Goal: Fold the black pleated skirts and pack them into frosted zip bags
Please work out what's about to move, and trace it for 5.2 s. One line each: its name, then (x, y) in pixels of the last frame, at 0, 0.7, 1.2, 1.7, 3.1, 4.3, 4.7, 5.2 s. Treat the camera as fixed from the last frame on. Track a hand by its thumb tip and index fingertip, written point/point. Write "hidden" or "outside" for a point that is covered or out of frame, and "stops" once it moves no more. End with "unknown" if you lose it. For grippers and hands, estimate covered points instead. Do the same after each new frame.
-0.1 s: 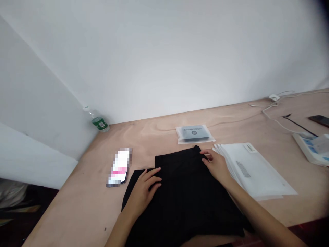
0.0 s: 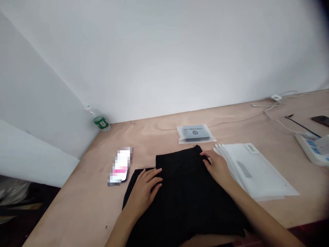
left hand: (159, 183)/(163, 181) (129, 232)/(129, 234) (126, 196)/(122, 186) (131, 196)/(124, 186) (163, 193)/(154, 184) (175, 200)/(185, 192) (204, 208)/(195, 177) (205, 206)/(195, 176)
right hand: (204, 160)/(200, 155) (236, 201)/(231, 203) (217, 174)/(216, 164) (192, 189)/(185, 182) (188, 183)/(182, 172) (197, 182)/(196, 171) (216, 169)/(219, 161) (224, 168)/(227, 160)

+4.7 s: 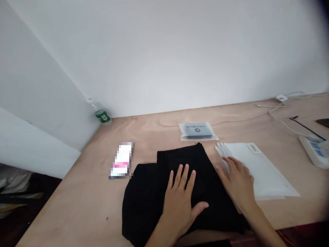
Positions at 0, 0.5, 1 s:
frosted zip bag: (258, 169) (254, 168) (217, 153)
left hand: (205, 204)/(197, 174) (207, 202)/(197, 173) (189, 186)/(192, 171)
right hand: (218, 167)/(222, 160) (226, 167)/(230, 159) (209, 176)/(204, 160)

